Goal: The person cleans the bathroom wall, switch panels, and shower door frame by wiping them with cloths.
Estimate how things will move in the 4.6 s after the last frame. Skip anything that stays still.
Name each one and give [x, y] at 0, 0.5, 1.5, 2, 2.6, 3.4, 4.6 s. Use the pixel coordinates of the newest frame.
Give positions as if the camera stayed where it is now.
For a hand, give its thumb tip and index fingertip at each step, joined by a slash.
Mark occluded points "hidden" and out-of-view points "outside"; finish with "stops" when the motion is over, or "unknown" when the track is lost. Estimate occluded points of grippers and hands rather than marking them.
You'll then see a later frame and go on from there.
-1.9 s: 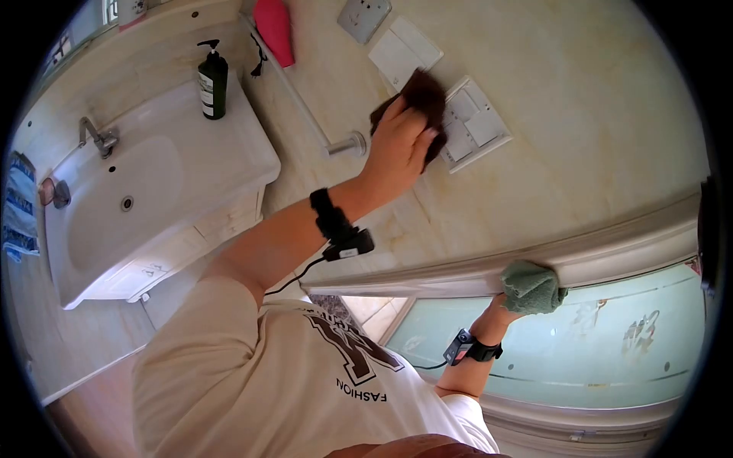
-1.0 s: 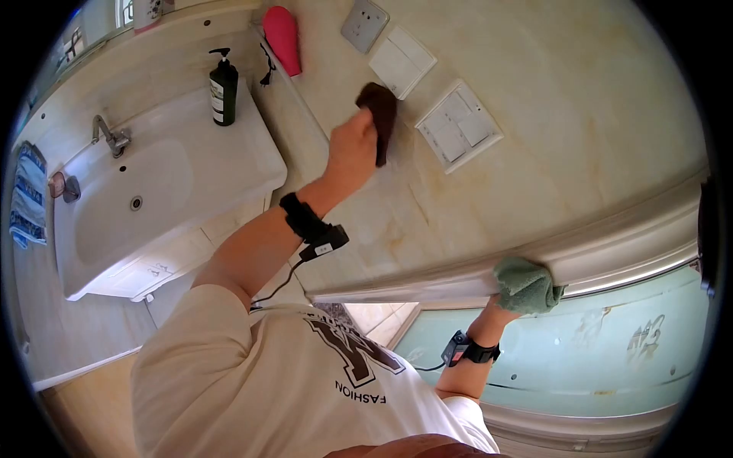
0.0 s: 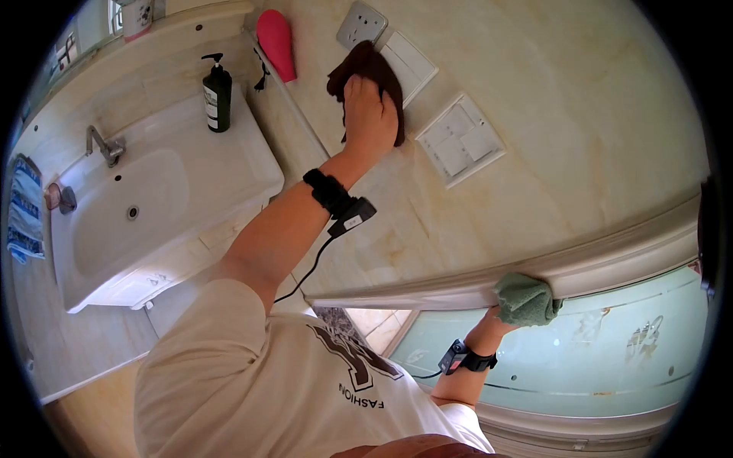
dark brown cloth: [368, 82] [409, 70] [399, 54] [478, 112] [501, 171] [542, 215] [348, 168]
left hand: [388, 91]/[378, 84] [435, 103]/[428, 93] [431, 62]/[413, 58] [498, 182]/[493, 162] [507, 232]/[528, 219] [534, 245]/[565, 231] [345, 178]/[340, 165]
right hand: [529, 291]/[550, 286] [520, 291]/[548, 288] [521, 295]/[544, 286] [522, 290]/[548, 290] [523, 286]/[553, 287] [528, 278]/[532, 275] [524, 291]/[545, 286]

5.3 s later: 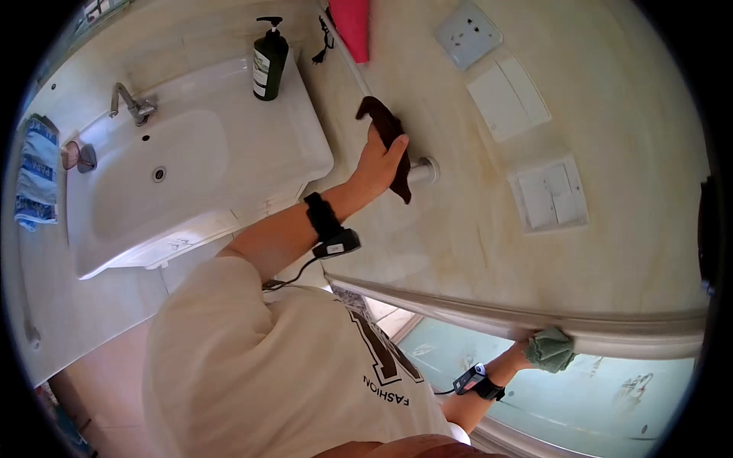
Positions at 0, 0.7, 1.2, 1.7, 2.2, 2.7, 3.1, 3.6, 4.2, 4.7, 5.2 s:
dark brown cloth: [388, 140] [402, 132] [396, 133] [374, 93] [349, 191] [451, 185] [536, 294] [490, 299] [401, 258] [384, 254] [354, 241]
green cloth: [550, 349] [536, 347] [498, 339] [490, 334] [516, 344] [504, 330] [513, 334] [489, 337] [553, 319] [673, 294] hidden
left hand: [408, 134]/[388, 113] [400, 115]/[404, 123] [397, 114]/[400, 120] [372, 75]/[378, 84] [362, 197]/[368, 191] [470, 216]/[461, 190] [524, 331]/[540, 307] [485, 321]/[501, 303] [397, 279]/[405, 268] [382, 267]/[380, 257] [352, 255]/[353, 249]
right hand: [557, 328]/[559, 333] [535, 332]/[549, 332] [504, 326]/[514, 321] [487, 322]/[501, 321] [529, 345]/[536, 325] [517, 316]/[506, 311] [487, 313]/[507, 307] [474, 312]/[527, 317] [535, 313]/[579, 293] [663, 264]/[703, 260] unknown

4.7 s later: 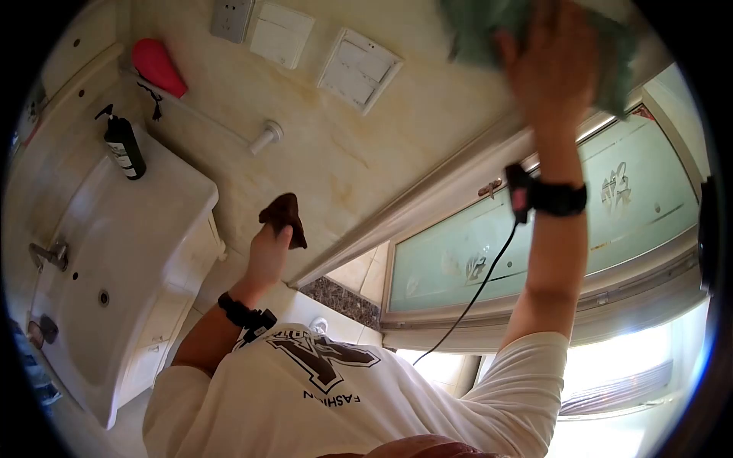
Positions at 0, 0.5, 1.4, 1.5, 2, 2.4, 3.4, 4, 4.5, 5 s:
dark brown cloth: [284, 218] [255, 225] [224, 255] [223, 250] [225, 269] [237, 274] [372, 144] [335, 188] [343, 227] [338, 217]
green cloth: [538, 40] outside outside outside [517, 85] [381, 232] [498, 131] hidden hidden [518, 163]
left hand: [287, 228]/[284, 223] [259, 236]/[261, 233] [236, 278]/[231, 268] [232, 269]/[228, 261] [222, 265]/[229, 272] [228, 265]/[235, 268] [420, 184]/[406, 157] [377, 209]/[365, 201] [375, 239]/[352, 223] [379, 232]/[359, 214]
right hand: [505, 29]/outside outside outside unknown

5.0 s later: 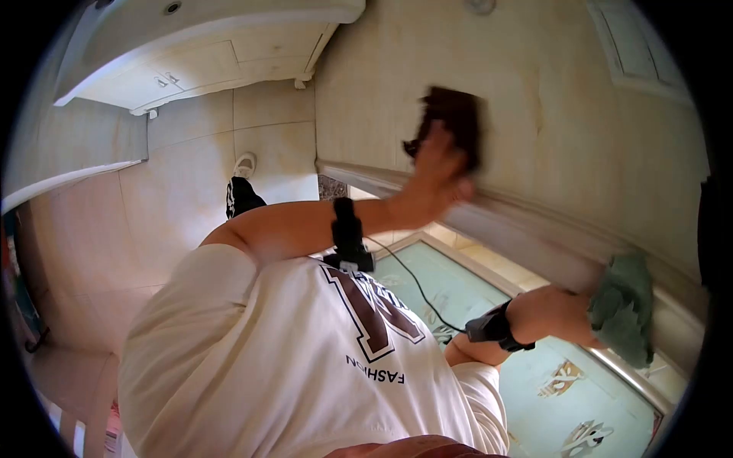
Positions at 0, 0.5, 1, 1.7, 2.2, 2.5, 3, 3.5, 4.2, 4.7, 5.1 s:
dark brown cloth: [449, 128] [394, 76] [372, 60] [367, 51] [350, 151] [378, 88] [355, 115] [350, 58] [415, 66] [619, 249] [450, 178]
green cloth: [623, 309] [618, 350] hidden hidden hidden hidden hidden hidden [566, 322] [644, 302] [525, 247]
left hand: [467, 191]/[469, 154] [412, 89]/[403, 66] [390, 66]/[385, 51] [381, 46]/[371, 43] [368, 150]/[351, 144] [396, 94]/[380, 80] [372, 121]/[361, 104] [361, 66]/[352, 47] [437, 82]/[417, 53] [604, 283]/[644, 250] [446, 215]/[465, 215]
right hand: [584, 268]/[604, 286] [527, 246]/[554, 259] [502, 238]/[530, 247] [486, 246]/[516, 252] [482, 257]/[512, 260] [478, 256]/[509, 259] [475, 260]/[507, 262] [470, 259]/[502, 262] [491, 220]/[534, 229] [628, 247]/[665, 299] [528, 217]/[581, 252]

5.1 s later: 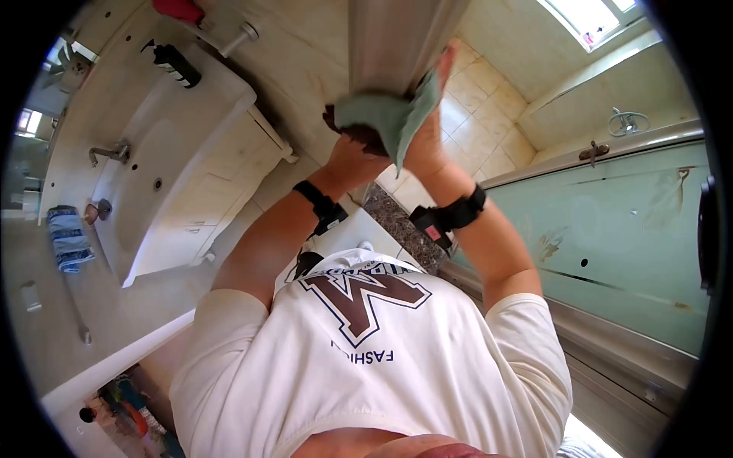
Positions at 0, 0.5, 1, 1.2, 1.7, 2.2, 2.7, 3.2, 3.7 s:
dark brown cloth: [357, 132] [343, 207] [377, 203] [378, 222] [376, 214] [377, 202] [429, 232] [306, 203] [262, 208]
green cloth: [395, 117] [447, 189] [432, 207] [440, 211] [435, 211] [432, 204] [502, 155] [409, 124] outside
left hand: [387, 156]/[401, 143] [349, 183]/[361, 170] [406, 186]/[401, 184] [411, 185]/[406, 179] [405, 200]/[396, 190] [402, 178]/[398, 173] [444, 222]/[457, 218] [285, 168]/[291, 161] [241, 190]/[244, 180]
right hand: [383, 96]/[435, 57] [480, 175]/[438, 149] [444, 197]/[413, 184] [453, 198]/[423, 191] [441, 204]/[427, 193] [446, 193]/[436, 185] [517, 166]/[499, 142] [384, 151]/[388, 121] [390, 7]/outside

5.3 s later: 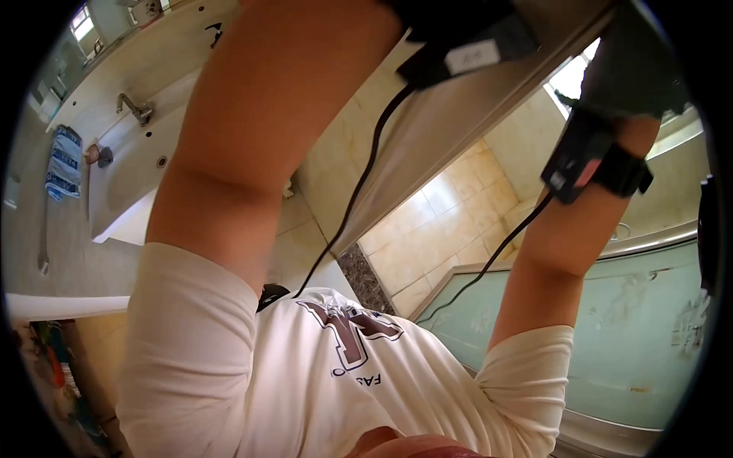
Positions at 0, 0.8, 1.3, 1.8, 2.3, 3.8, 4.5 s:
dark brown cloth: hidden [420, 71] [386, 124] [420, 66] [384, 130] [242, 186] [410, 148]
green cloth: [632, 69] [473, 149] [424, 187] [502, 126] [551, 63] [389, 212] [431, 166]

